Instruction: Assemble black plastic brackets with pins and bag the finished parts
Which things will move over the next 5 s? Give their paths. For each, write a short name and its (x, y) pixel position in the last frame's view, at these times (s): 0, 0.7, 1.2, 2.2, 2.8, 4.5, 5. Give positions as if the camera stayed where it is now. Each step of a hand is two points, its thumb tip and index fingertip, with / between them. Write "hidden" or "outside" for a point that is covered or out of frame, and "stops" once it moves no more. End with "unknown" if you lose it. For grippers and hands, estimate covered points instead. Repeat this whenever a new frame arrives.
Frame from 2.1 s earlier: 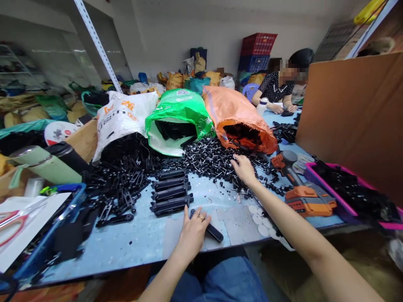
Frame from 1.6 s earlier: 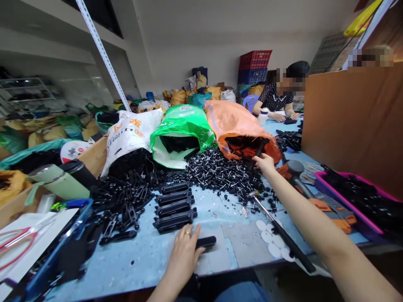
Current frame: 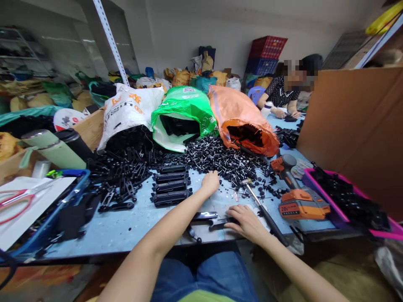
black plastic bracket bar: (203, 216) (198, 217) (200, 218) (202, 221) (203, 224) hidden hidden
left hand: (212, 179)/(211, 177) (170, 214)/(173, 212) (173, 222)/(180, 216) (210, 239)/(205, 215) (206, 234)/(204, 216) (179, 186)/(172, 175) (183, 191)/(174, 176)
right hand: (219, 223)/(220, 215) (222, 192)/(221, 192) (209, 212)/(209, 215) (215, 229)/(206, 213) (215, 230)/(211, 216) unknown

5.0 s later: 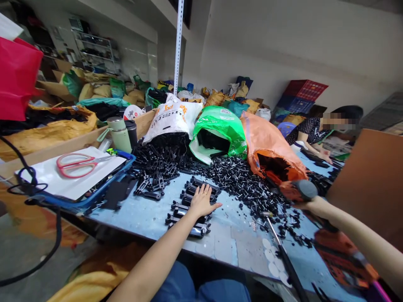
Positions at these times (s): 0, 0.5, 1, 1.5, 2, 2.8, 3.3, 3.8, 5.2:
orange cordless drill: hidden (213, 169) (207, 171) (202, 182) (193, 193) (216, 197) (244, 183) (238, 190) (238, 226)
left hand: (212, 204)/(203, 187) (211, 204)/(202, 187) (210, 205)/(201, 187) (204, 222)/(196, 201) (204, 226)/(197, 204) (202, 219)/(198, 201) (198, 197)/(198, 187) (199, 198)/(199, 187) (195, 243)/(195, 214)

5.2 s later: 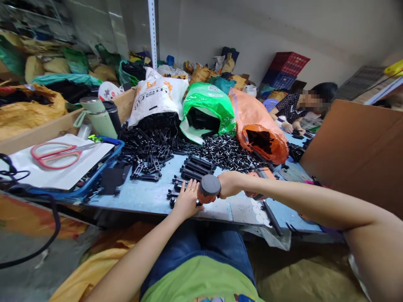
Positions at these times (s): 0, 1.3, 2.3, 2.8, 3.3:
orange cordless drill: (232, 185) (286, 191) stops
batch of assembled black brackets: (190, 182) (193, 183) (168, 226) (108, 293) hidden
left hand: (196, 207)/(193, 186) (173, 195)/(173, 192) (135, 238)/(151, 229) outside/(95, 292) (92, 257)/(83, 251)
right hand: (215, 197)/(215, 196) (237, 160)/(239, 158) (153, 220)/(154, 211) outside/(72, 297) (150, 234)/(147, 227)

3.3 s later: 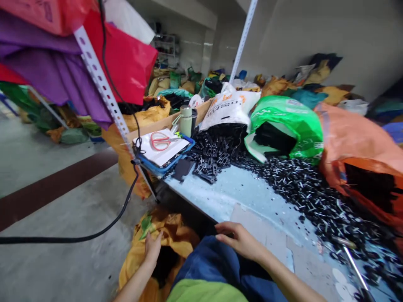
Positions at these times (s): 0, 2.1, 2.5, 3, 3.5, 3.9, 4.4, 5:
black plastic bracket bar: hidden (290, 160) (317, 236) (318, 244) (300, 239) (292, 234) (284, 230) (270, 232)
black plastic link arm: hidden (256, 218) (275, 219) (283, 232) (271, 240) (264, 246) hidden hidden
black plastic channel piece: hidden hidden hidden hidden hidden hidden (336, 238) (302, 263)
left hand: (158, 225)/(153, 216) (256, 211)/(258, 206) (286, 216)/(284, 208) (294, 225)/(294, 213) (277, 224)/(285, 216) (275, 224)/(284, 224) (300, 218)/(295, 215) (295, 263)/(286, 233)
right hand: (210, 238)/(205, 229) (281, 163)/(278, 156) (304, 225)/(290, 208) (305, 241)/(299, 219) (314, 213)/(307, 203) (363, 199)/(368, 195) (339, 239)/(324, 228) (297, 260)/(299, 259)

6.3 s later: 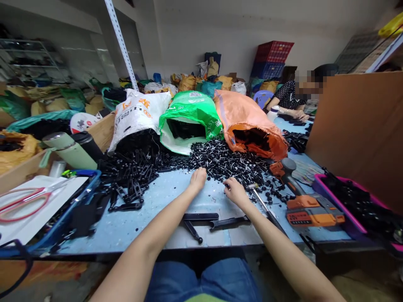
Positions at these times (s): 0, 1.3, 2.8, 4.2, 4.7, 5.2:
green woven sack: (190, 120) (190, 120) hidden (188, 115) (183, 114) (186, 119)
black plastic bracket bar: (201, 217) (206, 219) (185, 185) stops
left hand: (195, 174)/(197, 173) (205, 237)/(204, 212) (154, 132)/(144, 121) (164, 126)/(164, 128) (157, 123)/(153, 129) (134, 148)/(134, 149)
right hand: (219, 187)/(215, 184) (213, 230)/(208, 213) unknown

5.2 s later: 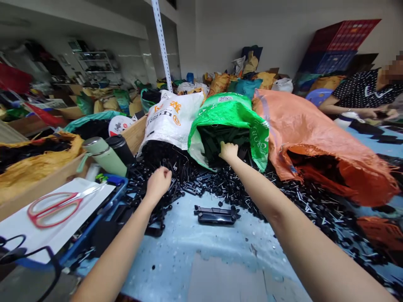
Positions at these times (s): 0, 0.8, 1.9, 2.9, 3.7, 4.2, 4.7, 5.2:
orange woven sack: (318, 147) (318, 147) (318, 147) (330, 147) (399, 161) (385, 138) (380, 89) (372, 76)
black plastic bracket bar: hidden (275, 292) outside outside outside hidden hidden hidden
black plastic link arm: hidden (222, 299) outside outside outside hidden hidden hidden
left hand: (162, 168)/(161, 167) (204, 300)/(208, 287) outside/(228, 288) outside/(229, 288) outside (297, 220)/(311, 204) (299, 121)/(293, 106) (305, 126)/(295, 115)
right hand: (212, 150)/(214, 145) (283, 293)/(272, 268) outside/(235, 293) (261, 156)/(257, 157) outside/(331, 279) (349, 173)/(357, 150) (325, 124)/(325, 120) (319, 88)/(321, 82)

